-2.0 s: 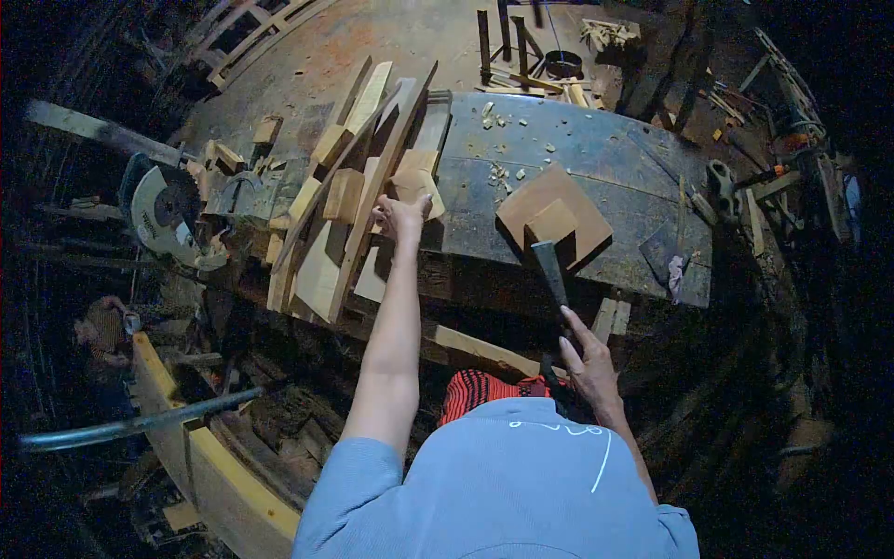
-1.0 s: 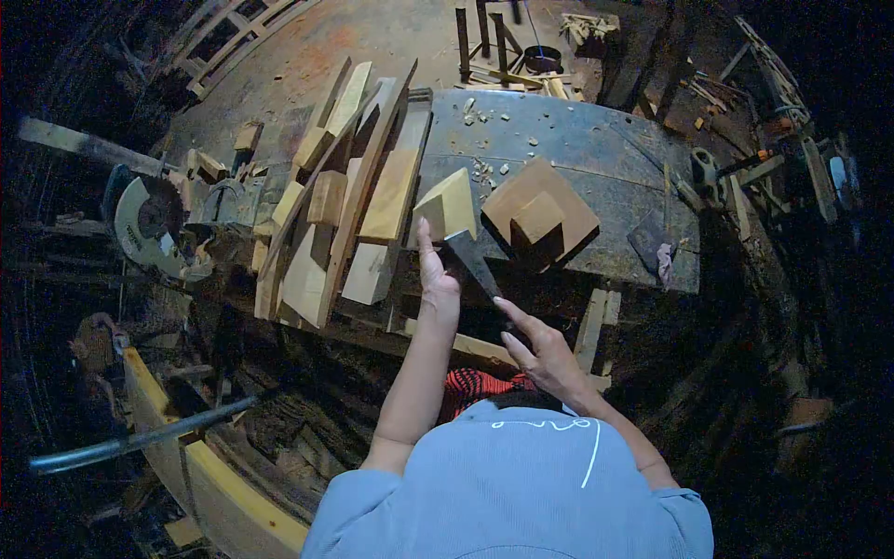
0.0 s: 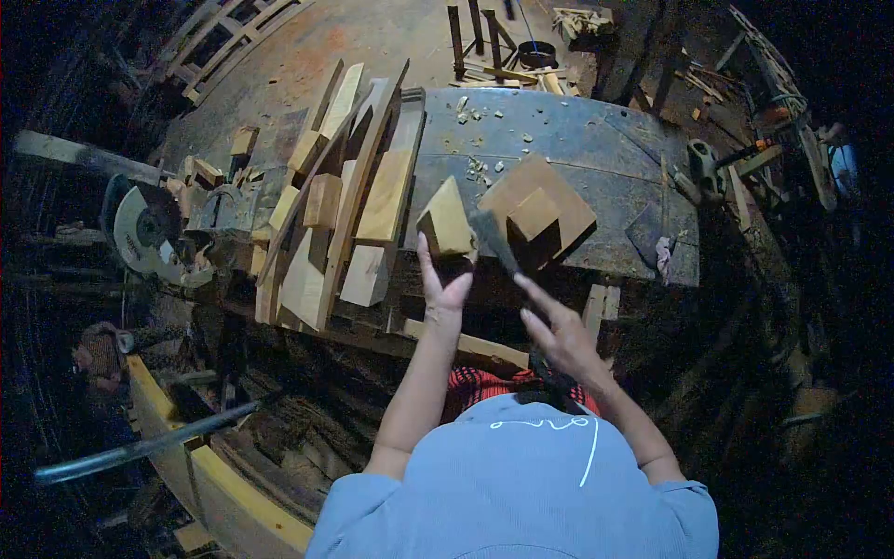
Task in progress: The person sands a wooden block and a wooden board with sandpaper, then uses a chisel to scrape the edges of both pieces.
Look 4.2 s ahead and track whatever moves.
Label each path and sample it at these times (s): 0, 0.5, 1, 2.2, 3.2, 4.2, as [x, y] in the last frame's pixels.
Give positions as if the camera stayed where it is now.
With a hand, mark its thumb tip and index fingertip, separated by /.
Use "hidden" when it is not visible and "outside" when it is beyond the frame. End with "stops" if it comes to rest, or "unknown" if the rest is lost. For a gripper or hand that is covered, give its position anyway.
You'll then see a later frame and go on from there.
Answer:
wide steel chisel: [513, 268] [506, 275] [530, 237] [522, 311] [517, 308] [515, 305]
pale yellow wooden block: [447, 224] [453, 219] [470, 238] [466, 220] [467, 221] [445, 224]
left hand: [413, 236]/[440, 221] [427, 235]/[454, 224] [441, 247]/[471, 234] [407, 215]/[443, 204] [418, 222]/[448, 210] [391, 225]/[418, 211]
right hand: [528, 315]/[525, 275] [520, 328]/[515, 289] [538, 285]/[538, 246] [543, 373]/[534, 328] [534, 358]/[530, 319] [534, 357]/[528, 320]

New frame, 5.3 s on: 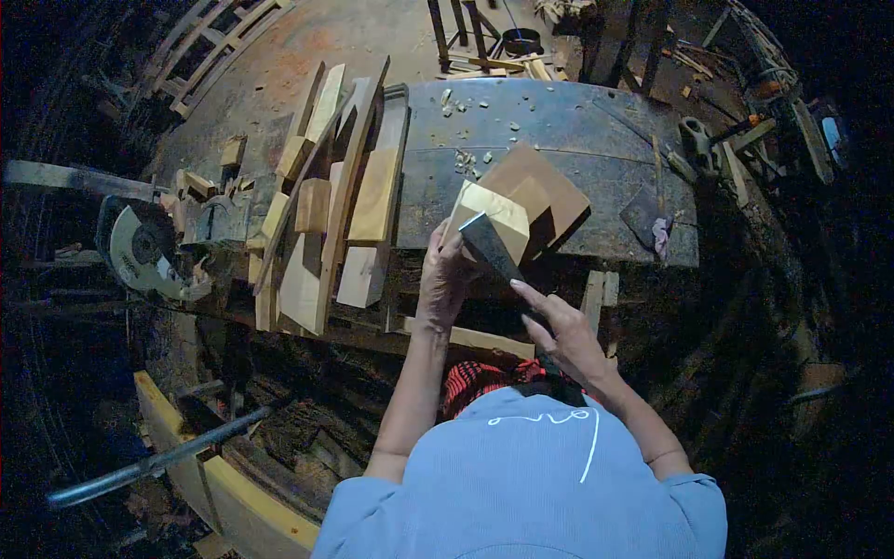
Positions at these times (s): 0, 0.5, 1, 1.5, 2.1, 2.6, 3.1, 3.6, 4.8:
wide steel chisel: [507, 271] [520, 259] [523, 254] [540, 249] [537, 267] [571, 294] [563, 319] [548, 260] [470, 322]
pale yellow wooden block: [489, 226] [474, 232] [470, 232] [479, 240] [470, 235] [526, 240] [525, 265] [504, 293] [454, 243]
left hand: [457, 236]/[456, 217] [462, 268]/[446, 225] [456, 272]/[436, 226] [461, 279]/[445, 231] [448, 272]/[437, 227] [513, 281]/[509, 231] [528, 309]/[519, 263] [482, 289]/[487, 285] [420, 239]/[456, 235]
right hand: [525, 323]/[518, 282] [538, 306]/[531, 264] [542, 304]/[535, 262] [551, 295]/[548, 252] [552, 316]/[545, 279] [566, 259]/[555, 241] [553, 260]/[537, 267] [541, 257]/[531, 259] [470, 382]/[484, 333]

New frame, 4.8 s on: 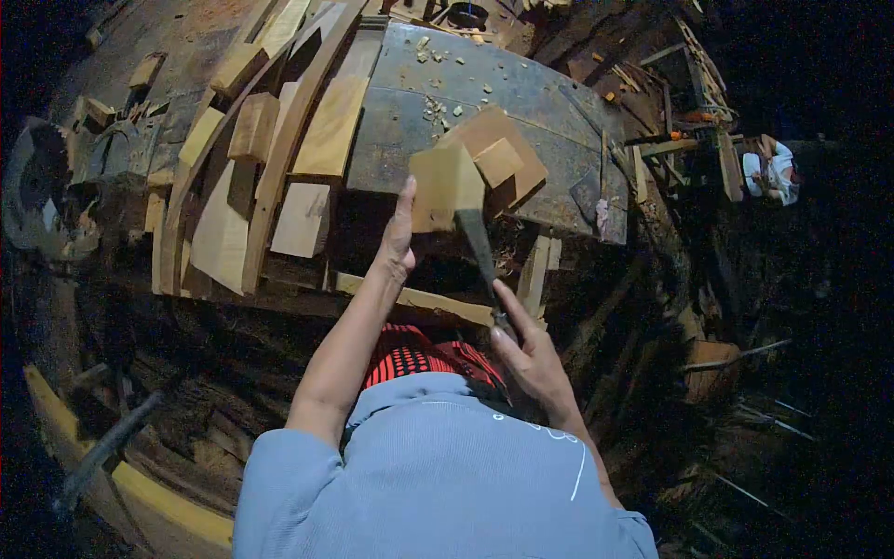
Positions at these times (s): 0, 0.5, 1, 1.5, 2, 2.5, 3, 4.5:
wide steel chisel: [487, 273] [504, 274] [507, 262] [531, 243] [499, 260] [526, 240] [488, 281] [491, 269]
pale yellow wooden block: [446, 189] [423, 182] [460, 201] [472, 226] [470, 199] [478, 240] [461, 187] [478, 215]
left hand: [412, 178]/[441, 181] [395, 188]/[404, 182] [438, 197]/[419, 180] [451, 217]/[441, 205] [441, 202]/[423, 179] [464, 238]/[453, 210] [418, 191]/[430, 176] [463, 233]/[448, 194]
right hand: [493, 337]/[499, 285] [506, 331]/[515, 283] [504, 319]/[515, 272] [522, 289]/[535, 244] [501, 318]/[507, 270] [523, 286]/[533, 240] [497, 337]/[501, 290] [499, 322]/[501, 276]

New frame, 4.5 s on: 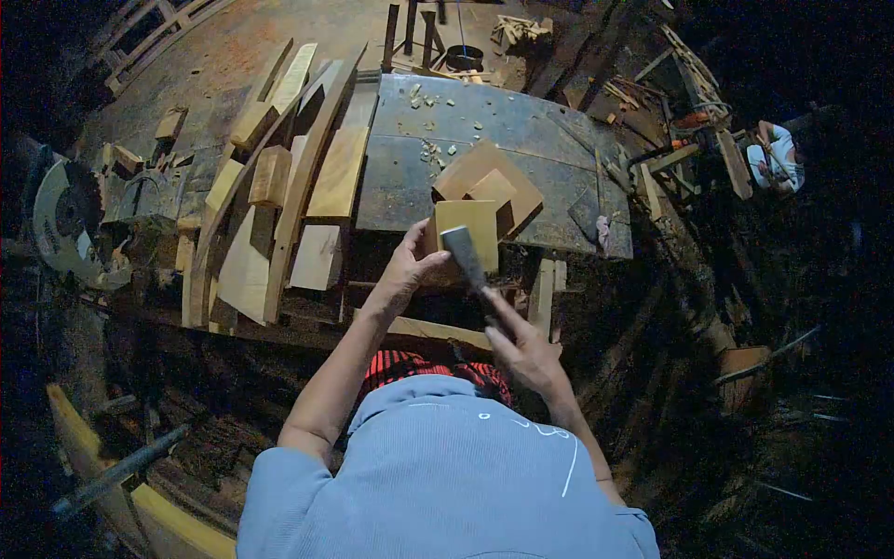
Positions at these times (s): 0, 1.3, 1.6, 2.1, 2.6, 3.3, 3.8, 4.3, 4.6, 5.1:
wide steel chisel: [479, 284] [491, 287] [515, 279] [551, 316] [545, 306] [535, 295] [542, 310] [544, 308] [535, 298] [493, 296]
pale yellow wooden block: [465, 238] [458, 242] [466, 236] [493, 173] [499, 157] [506, 161] [525, 162] stops
brown rectangular wooden block: [270, 176] [270, 176] [270, 176] [270, 176] [270, 176] [270, 176] [270, 176] [270, 176] [270, 176] [292, 161]
left hand: [450, 253]/[438, 222] [426, 269]/[446, 243] [434, 260]/[453, 232] [479, 176]/[480, 186] [523, 151]/[503, 145] [508, 160]/[485, 135] [527, 175]/[517, 148] [515, 177]/[520, 155] [317, 153]/[291, 140] [284, 179]/[301, 179]
right hand: [491, 333]/[490, 290] [502, 332]/[498, 298] [517, 322]/[518, 289] [555, 330]/[561, 307] [549, 323]/[552, 299] [534, 318]/[537, 295] [540, 330]/[547, 308] [545, 327]/[550, 307] [533, 325]/[538, 300] [495, 334]/[500, 300]

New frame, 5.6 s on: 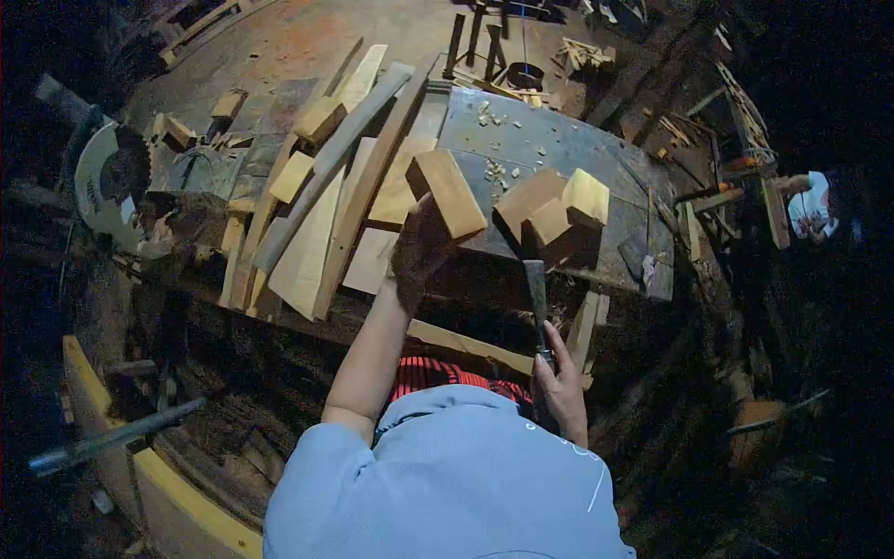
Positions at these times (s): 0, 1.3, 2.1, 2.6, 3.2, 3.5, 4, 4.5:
wide steel chisel: [541, 317] [505, 309] [522, 318] [533, 302] [555, 272] [532, 303] [512, 325] [513, 321]
brown rectangular wooden block: [447, 196] [481, 227] [480, 229] [503, 259] [507, 288] [485, 260] [481, 234] [490, 247]
left hand: [436, 204]/[454, 191] [451, 191]/[488, 203] [448, 197]/[482, 205] [474, 216]/[508, 230] [482, 243]/[512, 257] [453, 221]/[497, 235] [444, 199]/[489, 210] [467, 214]/[507, 232]
right hand: [539, 359]/[548, 325] [513, 359]/[517, 317] [528, 365]/[533, 326] [538, 353]/[543, 314] [550, 316]/[558, 281] [536, 349]/[543, 313] [519, 373]/[524, 332] [521, 364]/[526, 324]

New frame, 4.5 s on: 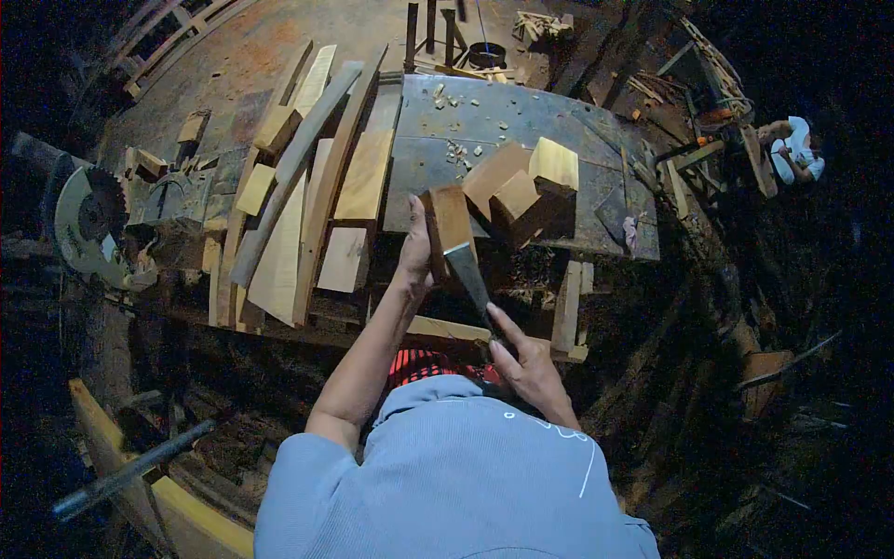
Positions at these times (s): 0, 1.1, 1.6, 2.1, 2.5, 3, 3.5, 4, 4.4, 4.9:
wide steel chisel: [482, 300] [490, 298] [484, 285] [487, 270] [520, 237] [482, 295] [492, 271] [529, 258] [498, 294] [499, 281]
brown rectangular wooden block: [448, 228] [433, 210] [430, 207] [446, 223] [475, 264] [437, 197] [460, 223] [464, 234] [444, 212] [459, 233]
left hand: [420, 199]/[466, 210] [406, 193]/[427, 189] [412, 191]/[405, 182] [426, 195]/[431, 193] [456, 222]/[486, 224] [392, 169]/[438, 172] [422, 183]/[468, 199] [426, 204]/[472, 211] [409, 185]/[446, 190] [433, 205]/[446, 198]
right hand: [495, 344]/[496, 302] [502, 345]/[502, 303] [494, 332]/[497, 291] [497, 316]/[499, 274] [517, 285]/[524, 246] [494, 352]/[495, 306] [501, 322]/[504, 278] [532, 306]/[538, 264] [509, 345]/[510, 303] [505, 331]/[508, 289]

